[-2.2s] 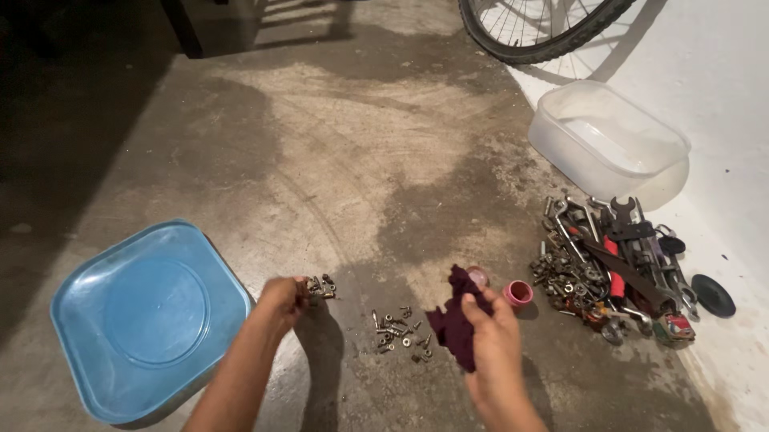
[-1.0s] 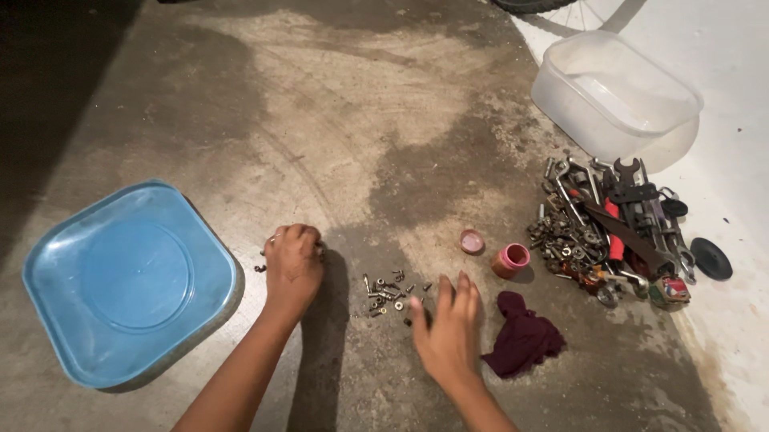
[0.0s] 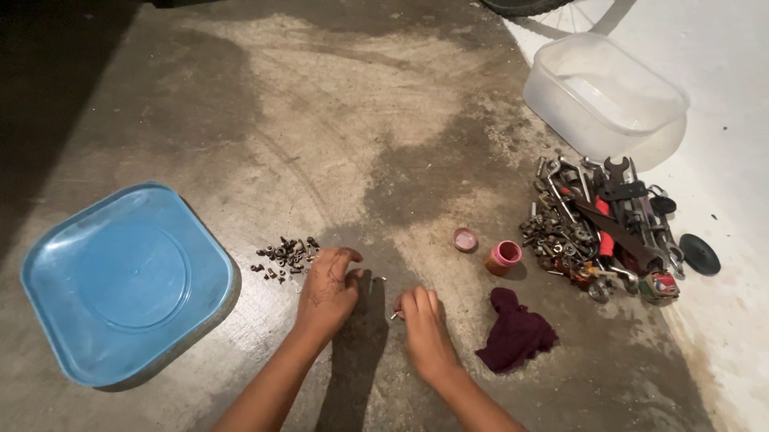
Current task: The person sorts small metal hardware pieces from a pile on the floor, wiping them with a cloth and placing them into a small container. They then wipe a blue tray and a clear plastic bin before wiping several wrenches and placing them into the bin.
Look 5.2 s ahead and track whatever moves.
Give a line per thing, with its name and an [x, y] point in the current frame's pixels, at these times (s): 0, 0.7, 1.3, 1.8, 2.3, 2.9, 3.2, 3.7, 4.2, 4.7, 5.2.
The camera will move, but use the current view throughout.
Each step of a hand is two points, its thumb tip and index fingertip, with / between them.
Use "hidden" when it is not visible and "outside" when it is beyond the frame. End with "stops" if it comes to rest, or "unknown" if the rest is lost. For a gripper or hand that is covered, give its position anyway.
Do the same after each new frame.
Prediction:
maroon cloth: [515, 334] [515, 334] [509, 325] [504, 319] [473, 278] [474, 289] [456, 244] [431, 250] [427, 244] [423, 265] [527, 244]
handful of small screws and nuts: hidden [413, 252] [422, 262] [429, 271] [422, 279] [441, 238] [433, 279] hidden hidden hidden [409, 286]
left hand: [354, 273]/[356, 259] [398, 222]/[415, 220] [458, 99]/[476, 76] [411, 246]/[422, 241] [403, 246]/[422, 210] [407, 250]/[432, 208] [418, 239]/[442, 212] [399, 237]/[434, 205] [410, 235]/[427, 199] [411, 250]/[423, 220] [388, 247]/[413, 221]
right hand: [416, 327]/[401, 310] [425, 228]/[412, 227] [550, 37]/[527, 8] [488, 321]/[485, 293] [458, 269]/[464, 240] [416, 264]/[429, 216] [461, 210]/[460, 191] [421, 255]/[429, 223] [433, 253]/[439, 215] [417, 274]/[428, 235] [539, 206]/[492, 209]

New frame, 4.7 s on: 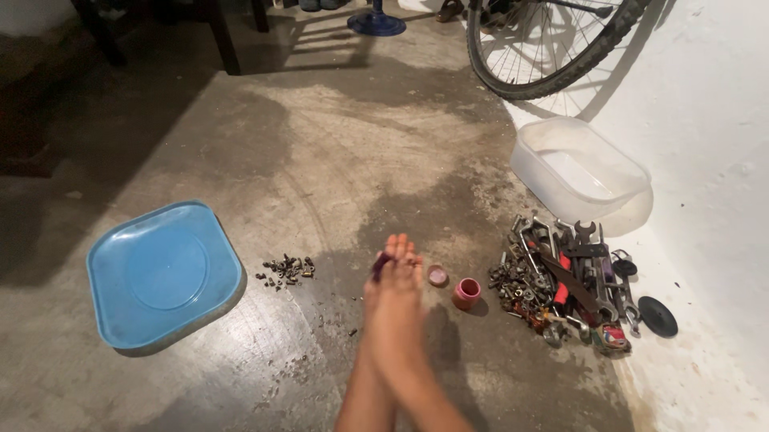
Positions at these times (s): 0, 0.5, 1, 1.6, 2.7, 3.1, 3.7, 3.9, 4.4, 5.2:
maroon cloth: [381, 265] [465, 261] [464, 270] [449, 287] [478, 332] [490, 358] stops
handful of small screws and nuts: hidden [380, 295] [380, 291] [322, 281] [302, 260] hidden hidden hidden hidden hidden
left hand: [386, 266]/[401, 245] [368, 262]/[389, 242] [360, 263]/[377, 238] [314, 273]/[316, 272] [297, 258]/[299, 253] [357, 288]/[361, 298] [359, 283]/[355, 296] [348, 289]/[352, 287] [384, 320]/[384, 305] [379, 312]/[384, 311]
right hand: [379, 275]/[394, 249] [480, 236]/[447, 236] [486, 244]/[459, 237] [467, 264]/[451, 260] [476, 317]/[486, 316] [412, 327]/[416, 307] [354, 349]/[355, 323] [387, 371]/[365, 352] [414, 357]/[412, 349] [426, 327]/[417, 316]

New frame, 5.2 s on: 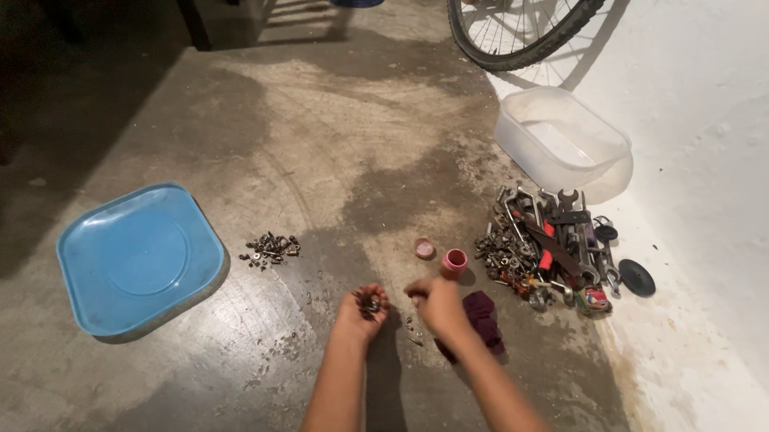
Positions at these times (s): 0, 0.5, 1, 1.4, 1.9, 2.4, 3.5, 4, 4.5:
handful of small screws and nuts: [369, 304] [351, 302] [376, 305] [400, 308] [376, 302] [389, 315] [383, 275] [388, 281] [404, 280]
left hand: [369, 287]/[373, 286] [347, 287]/[354, 284] [367, 289]/[376, 287] [394, 293]/[402, 291] [368, 287]/[377, 284] [385, 295]/[395, 295] [376, 258]/[387, 256] [382, 265]/[393, 262] [409, 278]/[417, 272]
right hand: [415, 298]/[406, 287] [425, 349]/[422, 347] [418, 339]/[422, 336] [418, 296]/[411, 287] [435, 334]/[432, 326] [419, 332]/[417, 328] [449, 333]/[449, 327] [441, 337]/[437, 326] [417, 276]/[413, 267]

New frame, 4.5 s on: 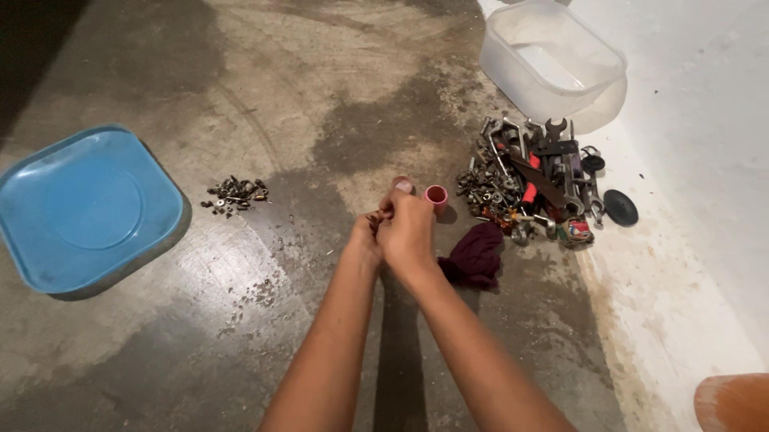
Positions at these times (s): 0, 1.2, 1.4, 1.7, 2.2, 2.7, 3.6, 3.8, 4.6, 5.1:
maroon cloth: [475, 258] [369, 181] [347, 208] [412, 202] [466, 190] [603, 245] [464, 139] [413, 100] [364, 128] [364, 128]
small pink jar: [435, 198] [435, 198] [435, 198] [435, 198] [435, 198] [435, 198] [435, 198] [435, 198] [411, 196] [374, 231]
handful of small screws and nuts: [379, 218] [372, 213] [370, 212] [364, 233] [372, 235] [378, 228] [356, 224] [335, 227] stops
left hand: [384, 216]/[392, 210] [360, 207]/[385, 185] [347, 206]/[370, 185] [351, 201]/[371, 180] [353, 204]/[382, 200] [371, 195]/[372, 216] [348, 203]/[357, 210] [329, 209]/[337, 210] [321, 204]/[329, 207] [330, 204]/[341, 198]
right hand: [387, 213]/[383, 203] [361, 210]/[383, 178] [345, 237]/[354, 210] [428, 191]/[415, 185] [467, 182]/[445, 162] [596, 227]/[592, 235] [485, 125]/[463, 121] [445, 108]/[439, 114] [400, 188]/[403, 172] [372, 240]/[388, 213]

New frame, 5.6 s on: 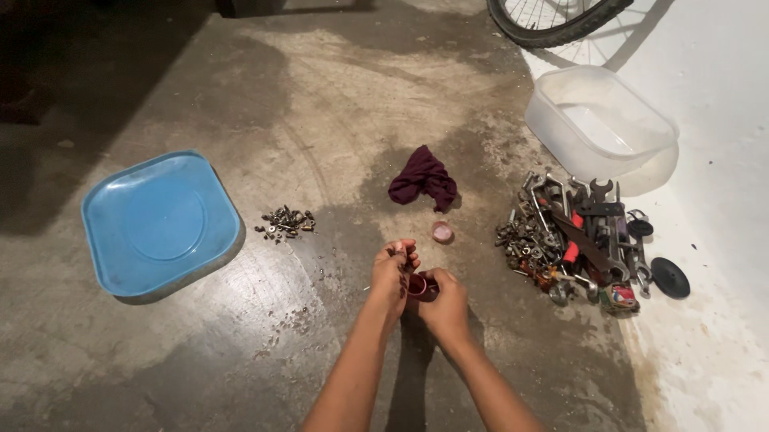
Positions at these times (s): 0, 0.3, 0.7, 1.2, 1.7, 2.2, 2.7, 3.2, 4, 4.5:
left hand: [404, 246]/[409, 242] [414, 248]/[420, 248] [413, 250]/[422, 251] [404, 244]/[423, 248] [396, 242]/[425, 225] [382, 225]/[425, 205] [370, 228]/[412, 207] [375, 237]/[397, 214] [325, 259]/[319, 225] [315, 241]/[313, 225]
right hand: [411, 292]/[423, 277] [426, 288]/[429, 275] [423, 288]/[426, 273] [420, 288]/[426, 272] [421, 294]/[431, 261] [425, 250]/[428, 244] [424, 261]/[427, 255] [412, 272]/[414, 270] [388, 276]/[371, 260] [346, 287]/[332, 258]

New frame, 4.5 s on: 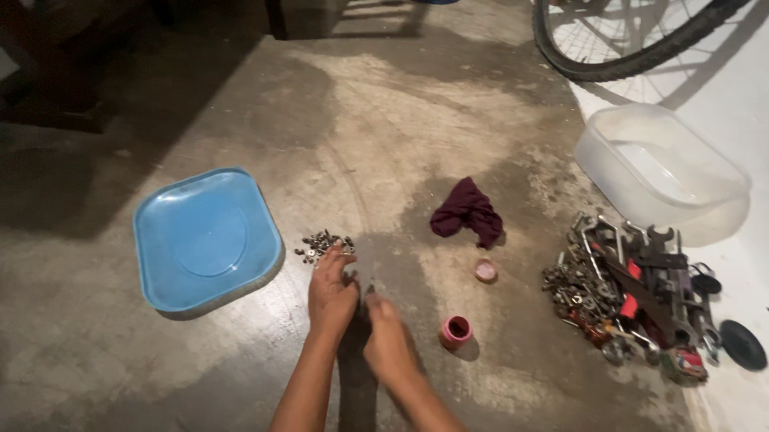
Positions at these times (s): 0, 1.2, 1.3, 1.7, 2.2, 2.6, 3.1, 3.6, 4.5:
left hand: [353, 278]/[353, 261] [298, 210]/[299, 209] [303, 209]/[306, 209] [317, 232]/[319, 235] [330, 252]/[329, 249] [341, 265]/[343, 258] [351, 261]/[354, 251] [391, 261]/[403, 265] [415, 264]/[425, 263]
right hand: [382, 329]/[370, 297] [326, 251]/[322, 242] [337, 255]/[336, 245] [375, 269]/[381, 261] [422, 253]/[424, 251] [460, 340]/[464, 328] [424, 261]/[406, 238] [461, 288]/[453, 276] [482, 312]/[485, 305]

